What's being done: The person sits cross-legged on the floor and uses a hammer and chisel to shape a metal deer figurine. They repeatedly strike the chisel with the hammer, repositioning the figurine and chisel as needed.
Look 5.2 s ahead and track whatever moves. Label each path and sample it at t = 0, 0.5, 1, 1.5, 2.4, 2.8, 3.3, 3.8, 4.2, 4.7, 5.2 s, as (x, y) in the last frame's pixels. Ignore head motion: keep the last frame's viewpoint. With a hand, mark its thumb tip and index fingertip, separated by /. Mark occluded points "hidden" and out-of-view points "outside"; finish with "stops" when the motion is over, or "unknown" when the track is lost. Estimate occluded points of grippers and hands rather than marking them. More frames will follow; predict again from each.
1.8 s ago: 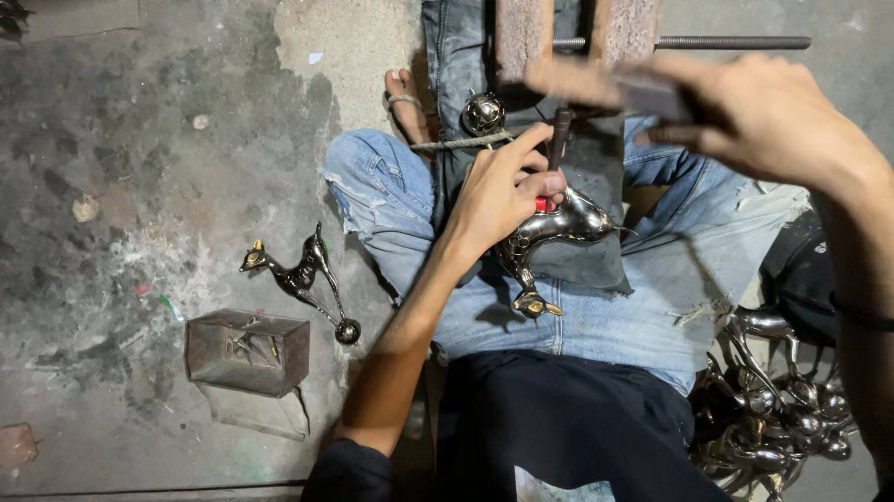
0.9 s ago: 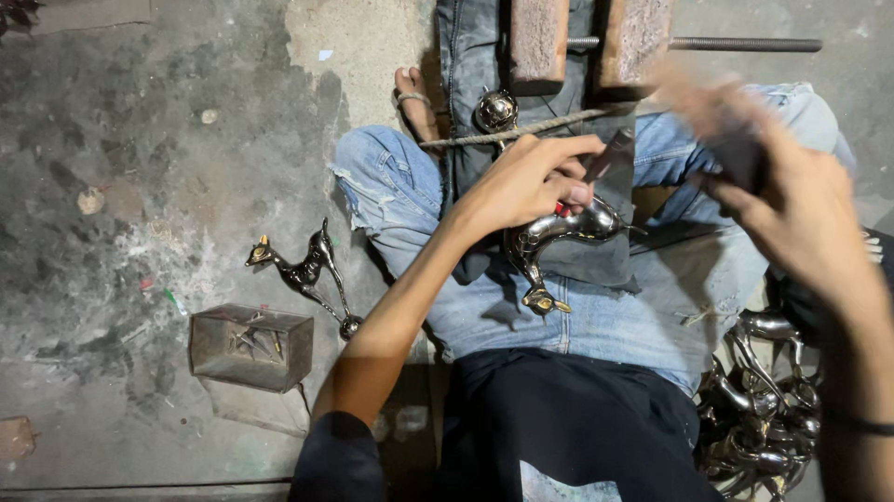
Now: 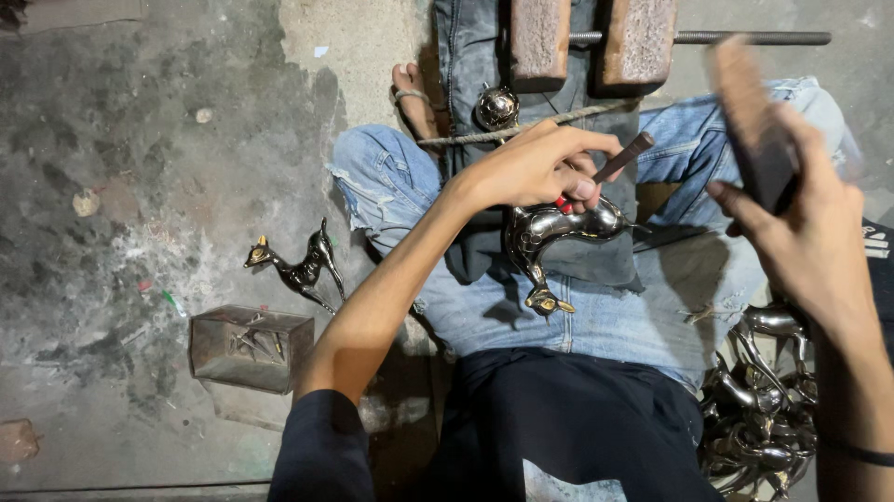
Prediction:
flat wooden mallet: (754, 128) (739, 74) (627, 87) (604, 10) (643, 92) (627, 102) (620, 58) (640, 92) (660, 93) (857, 49) (752, 125)
metal chisel with red band: (608, 170) (593, 160) (556, 155) (532, 168) (570, 157) (561, 168) (557, 163) (566, 160) (582, 158) (598, 162) (622, 170)
left hand: (591, 181)/(618, 171) (578, 176)/(603, 151) (558, 171)/(562, 151) (543, 177)/(538, 172) (569, 174)/(568, 155) (560, 181)/(556, 159) (572, 178)/(560, 166) (576, 177)/(569, 158) (588, 176)/(585, 158) (597, 185)/(599, 156) (602, 188)/(622, 160)
right hand: (718, 193)/(776, 108) (707, 160)/(731, 68) (685, 112)/(653, 38) (635, 94)/(584, 9) (699, 111)/(665, 41) (678, 110)/(647, 40) (683, 107)/(650, 10) (692, 102)/(646, 36) (714, 105)/(665, 38) (765, 120)/(799, 65) (723, 195)/(730, 98)

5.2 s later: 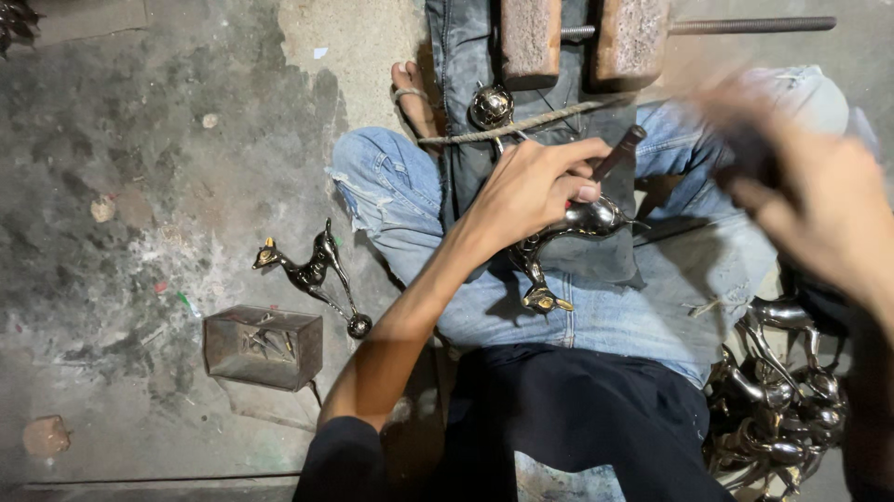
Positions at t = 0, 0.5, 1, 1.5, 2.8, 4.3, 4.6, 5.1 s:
flat wooden mallet: (733, 119) (719, 198) (765, 215) (755, 97) (680, 153) (748, 221) (751, 175) (676, 142)
metal chisel with red band: (606, 166) (632, 185) (621, 163) (556, 174) (598, 183) (624, 191) (596, 176) (590, 179)
left hand: (587, 184)/(606, 156) (601, 207)/(632, 182) (595, 190)/(621, 161) (557, 190)/(560, 177) (581, 203)/(591, 178) (608, 206)/(645, 190) (579, 199)/(598, 181) (579, 199)/(594, 169)
right hand: (706, 189)/(710, 92) (719, 259)/(772, 165) (719, 263)/(799, 192) (693, 172)/(757, 87) (719, 209)/(713, 117) (692, 261)/(751, 221) (693, 229)/(735, 176) (713, 191)/(698, 116)

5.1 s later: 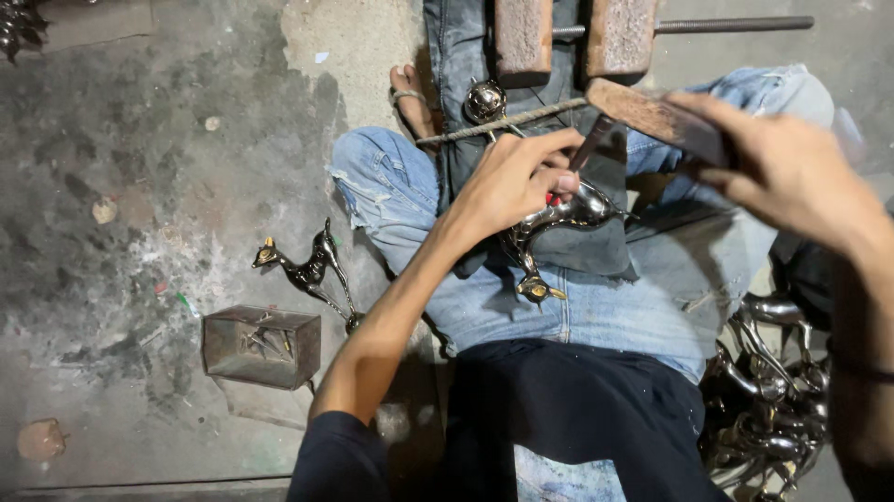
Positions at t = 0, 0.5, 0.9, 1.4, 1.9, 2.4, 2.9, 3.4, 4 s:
flat wooden mallet: (664, 121) (627, 120) (638, 66) (670, 147) (809, 108) (737, 116) (677, 142) (628, 188) (651, 145)
metal chisel with red band: (580, 158) (559, 167) (535, 190) (535, 179) (591, 174) (590, 181) (575, 190) (545, 215) (541, 202)
left hand: (569, 177)/(584, 147) (546, 178)/(554, 153) (542, 198)/(537, 190) (549, 194)/(548, 162) (576, 187)/(594, 156) (572, 198)/(592, 167) (556, 202)/(577, 173) (556, 233)/(553, 210) (546, 210)/(546, 197)
right hand: (701, 169)/(684, 95) (675, 155)/(656, 59) (691, 147)/(636, 75) (704, 205)/(697, 113) (735, 159)/(798, 89) (696, 192)/(711, 120) (693, 193)/(680, 113) (696, 194)/(659, 131) (687, 192)/(656, 111)

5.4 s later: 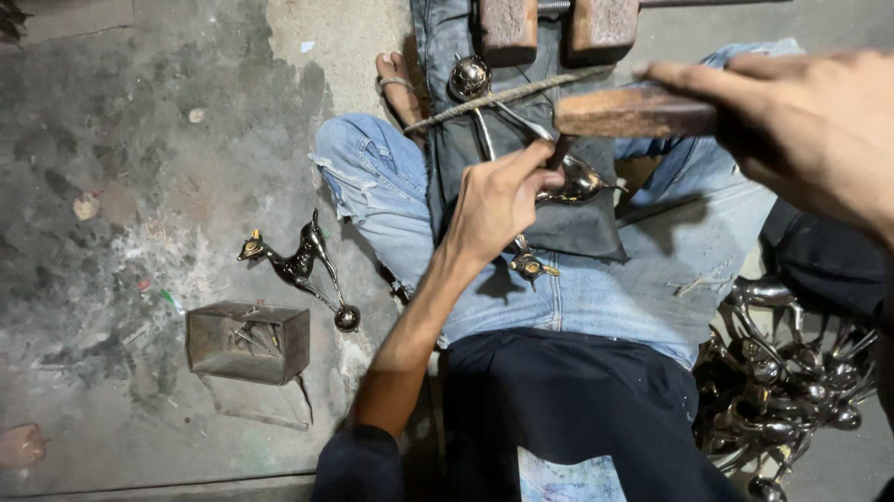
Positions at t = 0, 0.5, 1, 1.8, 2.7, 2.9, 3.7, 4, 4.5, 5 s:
flat wooden mallet: (645, 113) (721, 68) (832, 122) (825, 211) (820, 36) (781, 24) outside (634, 7) (705, 99) (763, 156)
metal chisel with red band: (555, 159) (568, 156) (599, 168) (584, 87) (618, 131) (607, 127) (562, 117) (566, 118) (610, 137) (630, 153)
left hand: (541, 173)/(549, 149) (552, 171)/(565, 148) (558, 178)/(598, 156) (592, 132)/(598, 101) (588, 139)/(615, 129) (589, 141)/(604, 121) (572, 134)/(565, 129) (575, 133)/(568, 130) (592, 141)/(617, 121) (601, 157)/(642, 141)
right hand: (725, 127)/(690, 63) (727, 143)/(708, 61) (717, 173)/(742, 105) (766, 183)/(824, 161) (742, 104)/(789, 42) (737, 95)/(714, 16) (705, 26)/outside (693, 24)/outside (757, 117)/(745, 43) (723, 179)/(753, 126)

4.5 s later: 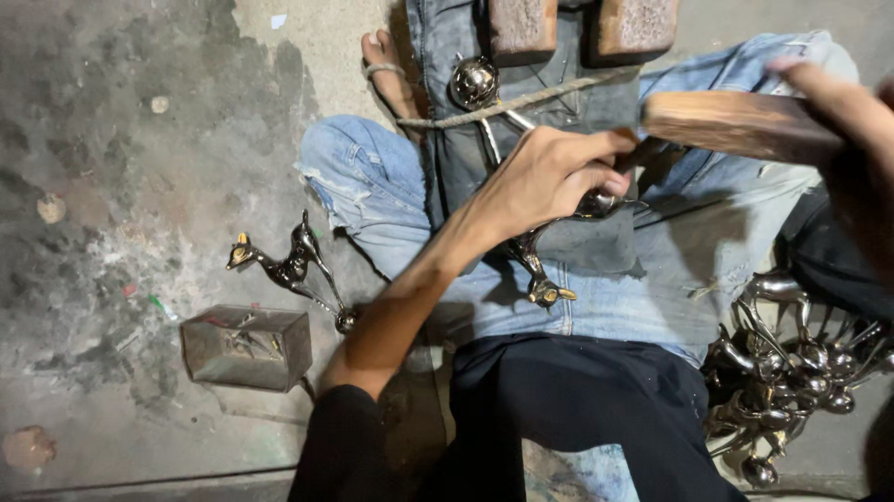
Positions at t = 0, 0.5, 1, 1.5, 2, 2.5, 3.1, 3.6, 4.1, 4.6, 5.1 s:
flat wooden mallet: (747, 128) (809, 201) (819, 245) (807, 265) (803, 286) (731, 263) (749, 211) (791, 130) (802, 37) (650, 87) (834, 144)
metal chisel with red band: (631, 160) (653, 180) (653, 191) (651, 222) (647, 233) (641, 225) (639, 199) (626, 168) (597, 156) (572, 161) (616, 154)
left hand: (611, 163)/(640, 143) (620, 181)/(669, 168) (623, 200)/(665, 185) (617, 211)/(653, 217) (611, 207)/(651, 222) (601, 201)/(648, 214) (604, 196)/(652, 184) (595, 180)/(614, 163) (585, 168)/(593, 165) (581, 179)/(577, 168) (606, 170)/(621, 149)
right hand: (806, 154)/(803, 69) (758, 218)/(803, 169) (736, 221)/(765, 220) (779, 238)/(791, 243) (759, 246)/(778, 237) (715, 253)/(760, 233) (756, 228)/(778, 214) (777, 167)/(791, 130) (741, 105)/(732, 61) (709, 73)/(703, 40) (769, 154)/(796, 140)

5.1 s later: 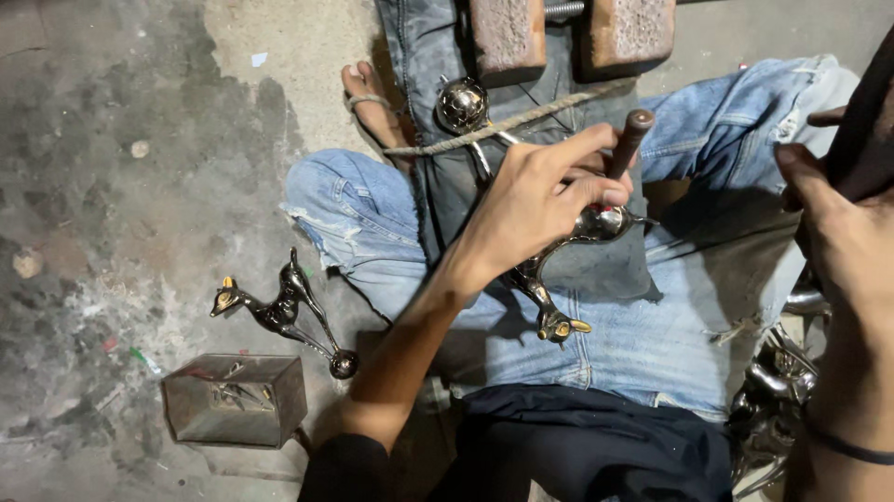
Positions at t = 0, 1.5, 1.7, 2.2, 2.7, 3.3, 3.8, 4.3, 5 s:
flat wooden mallet: (863, 132) (889, 160) (883, 139) (776, 220) (821, 281) (844, 276) outside outside (737, 71)
metal chisel with red band: (622, 158) (654, 199) (658, 199) (652, 216) (663, 252) (634, 180) (601, 152) (606, 149) (640, 148)
left hand: (612, 176)/(627, 152) (602, 206)/(657, 177) (595, 204)/(658, 178) (605, 209)/(658, 201) (615, 236)/(685, 238) (639, 201)/(679, 179) (621, 177)/(603, 160) (617, 170)/(608, 150) (642, 171)/(639, 135)
right hand: (789, 149)/(817, 132) (809, 191)/(818, 149) (812, 210)/(812, 160) (814, 230)/(815, 237) (760, 264)/(796, 226) (772, 270)/(810, 251) (828, 142)/(813, 154) (731, 37)/outside (761, 65)/(748, 35)

